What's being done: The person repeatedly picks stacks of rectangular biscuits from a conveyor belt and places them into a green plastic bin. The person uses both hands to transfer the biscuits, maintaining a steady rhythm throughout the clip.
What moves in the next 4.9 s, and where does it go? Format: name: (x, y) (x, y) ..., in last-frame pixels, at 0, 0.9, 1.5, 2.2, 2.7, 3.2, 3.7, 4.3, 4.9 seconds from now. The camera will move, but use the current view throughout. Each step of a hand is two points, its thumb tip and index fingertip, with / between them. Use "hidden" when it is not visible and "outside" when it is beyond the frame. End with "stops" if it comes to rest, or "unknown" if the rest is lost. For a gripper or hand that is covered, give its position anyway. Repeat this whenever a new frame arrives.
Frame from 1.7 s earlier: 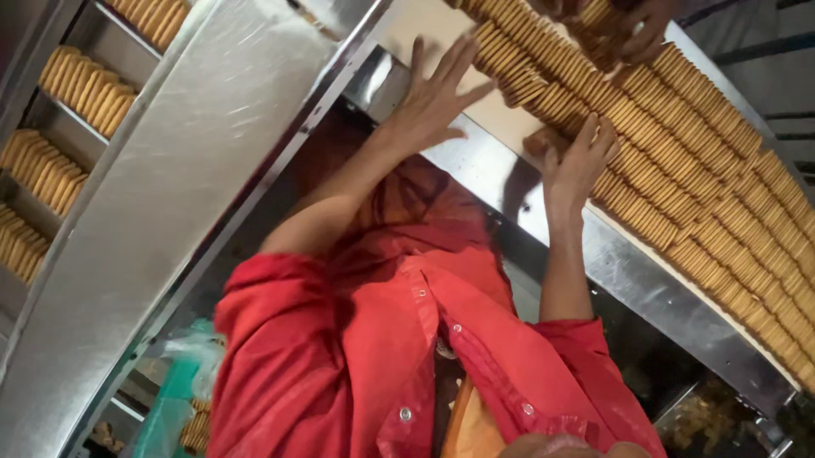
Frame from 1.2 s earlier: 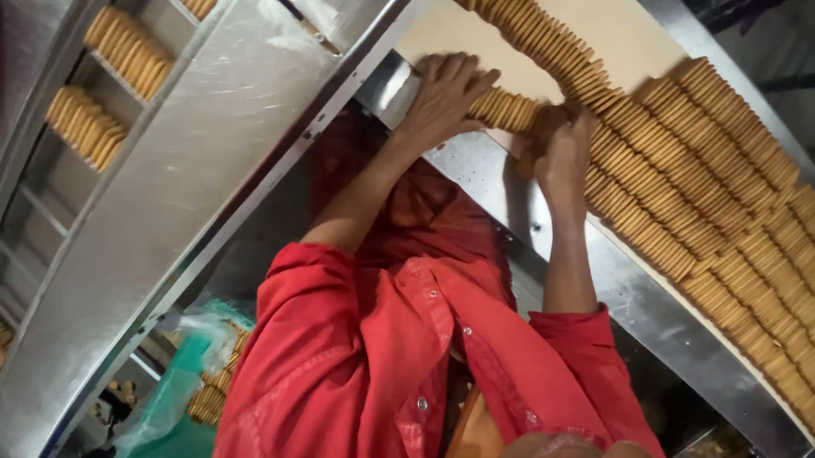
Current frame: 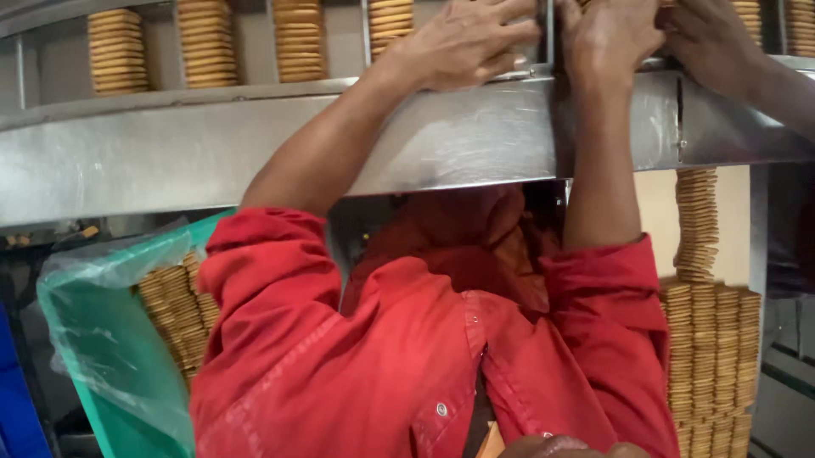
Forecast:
stack of biscuits: hidden (680, 292) (673, 283) (659, 219) (547, 23) hidden hidden hidden hidden
stack of biscuits: hidden (698, 346) (689, 339) (672, 276) (628, 8) hidden hidden hidden hidden
stack of biscuits: hidden hidden hidden hidden hidden hidden (668, 202) (594, 195) (580, 131)
stack of biscuits: hidden hidden hidden hidden hidden hidden (682, 265) (630, 230) (662, 232)
left hand: (519, 63)/(533, 33) (593, 265)/(643, 233) (603, 244)/(655, 248) (645, 241)/(690, 239) (559, 49)/(581, 27) (650, 129)/(680, 105) (614, 224)/(667, 212) (586, 235)/(633, 202) (577, 153)/(619, 120)
right hand: (573, 5)/outside (540, 286)/(563, 261) (634, 343)/(674, 334) (624, 258)/(686, 243) (606, 24)/outside (649, 140)/(690, 106) (627, 293)/(681, 287) (610, 239)/(654, 224) (623, 239)/(671, 205)

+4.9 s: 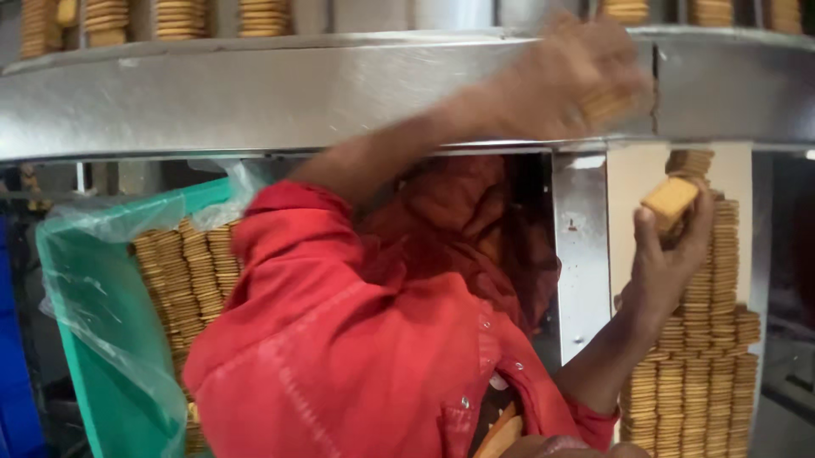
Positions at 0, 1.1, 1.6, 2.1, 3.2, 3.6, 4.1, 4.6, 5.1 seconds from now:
stack of biscuits: (605, 97) outside hidden hidden hidden hidden hidden hidden hidden
stack of biscuits: (671, 206) outside hidden hidden hidden hidden hidden hidden hidden
stack of biscuits: hidden hidden hidden hidden (623, 256) (587, 207) (617, 83) (539, 62) (451, 50)
stack of biscuits: hidden hidden hidden hidden (633, 309) (602, 253) (676, 172) (642, 62) outside
right hand: (633, 211)/(682, 182) (393, 17)/outside (554, 25)/(561, 11) (564, 130)/(586, 105) (610, 326)/(653, 319) (577, 260)/(627, 255) (631, 185)/(692, 152) (602, 78)/(660, 34) outside

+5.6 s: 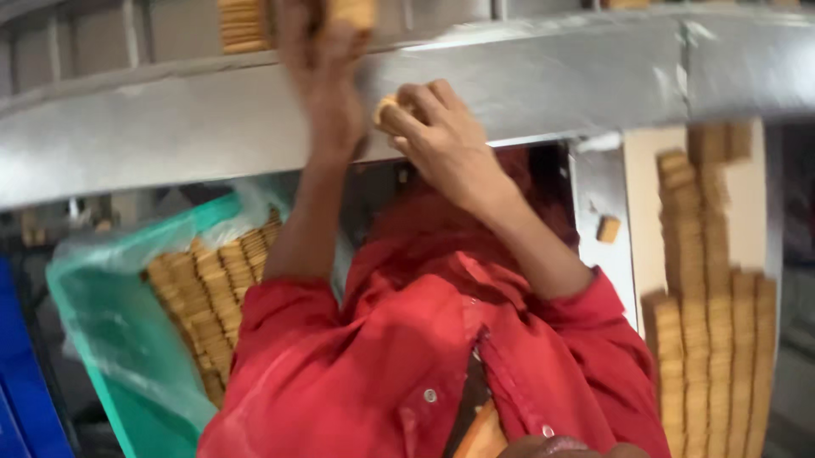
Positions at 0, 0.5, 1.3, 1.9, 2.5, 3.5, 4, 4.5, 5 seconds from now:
small stack of biscuits: (388, 114) (637, 189) (625, 199) (646, 175) (616, 179) (584, 85) outside hidden hidden
stack of biscuits: hidden hidden (654, 223) (663, 197) (654, 194) (757, 146) hidden hidden hidden
stack of biscuits: hidden hidden hidden hidden hidden hidden hidden (721, 227) (644, 221)
stack of biscuits: hidden hidden hidden hidden hidden hidden hidden (742, 277) (745, 300)
left hand: (351, 32)/outside (632, 202)/(670, 174) (593, 232)/(648, 174) (618, 186)/(651, 180) (605, 174)/(639, 154) (562, 227)/(594, 218) (550, 38)/outside (620, 188)/(695, 172) (609, 195)/(648, 192)
right hand: (400, 144)/(390, 105) (638, 226)/(658, 223) (633, 224)/(685, 220) (635, 193)/(661, 181) (621, 181)/(663, 171) (752, 165)/(794, 135) unknown

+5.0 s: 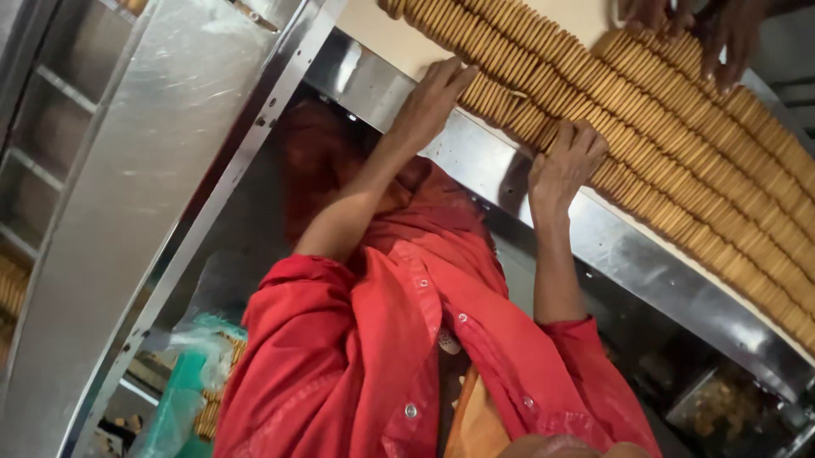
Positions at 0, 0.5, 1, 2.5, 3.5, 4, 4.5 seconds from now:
stack of biscuits: (484, 97) (452, 96) (410, 57) hidden hidden hidden hidden
stack of biscuits: (537, 127) (500, 112) (419, 134) hidden hidden hidden hidden
stack of biscuits: hidden hidden hidden (438, 4) (407, 59) (163, 23) hidden
stack of biscuits: hidden hidden hidden (500, 46) (469, 75) outside hidden
left hand: (448, 95)/(471, 67) (474, 129)/(484, 83) (443, 80)/(472, 60) (409, 20)/outside (446, 76)/(451, 33) (186, 35)/outside unknown
right hand: (542, 157)/(562, 124) (472, 129)/(500, 88) (471, 116)/(488, 62) (529, 57)/(530, 49) (450, 96)/(466, 40) outside (307, 40)/outside

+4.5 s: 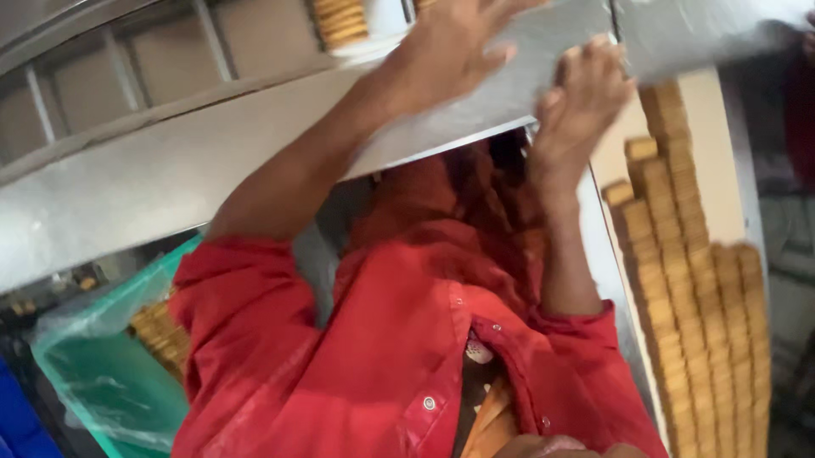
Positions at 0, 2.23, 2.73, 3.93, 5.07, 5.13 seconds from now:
stack of biscuits: hidden (322, 18) (227, 88) hidden hidden hidden
stack of biscuits: hidden hidden hidden (580, 132) outside outside
stack of biscuits: hidden hidden hidden (627, 129) outside outside
right hand: (548, 89)/(574, 48) outside (557, 175)/(586, 145) (593, 160)/(620, 123) outside outside

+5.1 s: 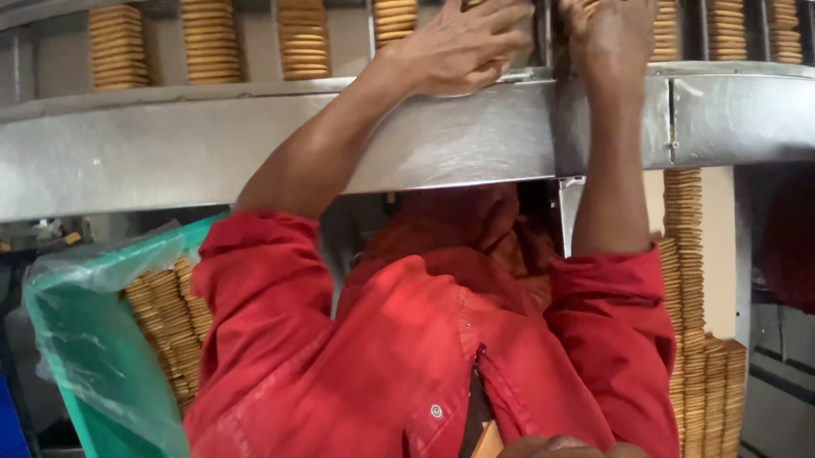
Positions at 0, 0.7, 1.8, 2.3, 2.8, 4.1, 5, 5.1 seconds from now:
stack of biscuits: hidden (670, 283) (603, 246) (610, 161) (500, 40) hidden hidden hidden
stack of biscuits: hidden (683, 339) (621, 279) (677, 224) (667, 35) hidden hidden hidden
stack of biscuits: hidden hidden hidden hidden hidden (597, 189) (365, 47) (320, 45)
stack of biscuits: hidden hidden hidden hidden hidden (638, 212) (546, 127) (545, 127)
left hand: (504, 62)/(534, 38) (598, 245)/(628, 235) (582, 272)/(625, 255) (599, 185)/(648, 167) (524, 64)/(515, 44) (589, 212)/(633, 179) (390, 81)/(377, 16) (343, 79)/(322, 14)
right hand: (575, 17)/(613, 1) (533, 289)/(540, 275) (584, 279)/(625, 266) (633, 220)/(700, 194) (659, 17)/(671, 28) (637, 219)/(664, 198) (521, 153)/(566, 106) (515, 149)/(560, 106)

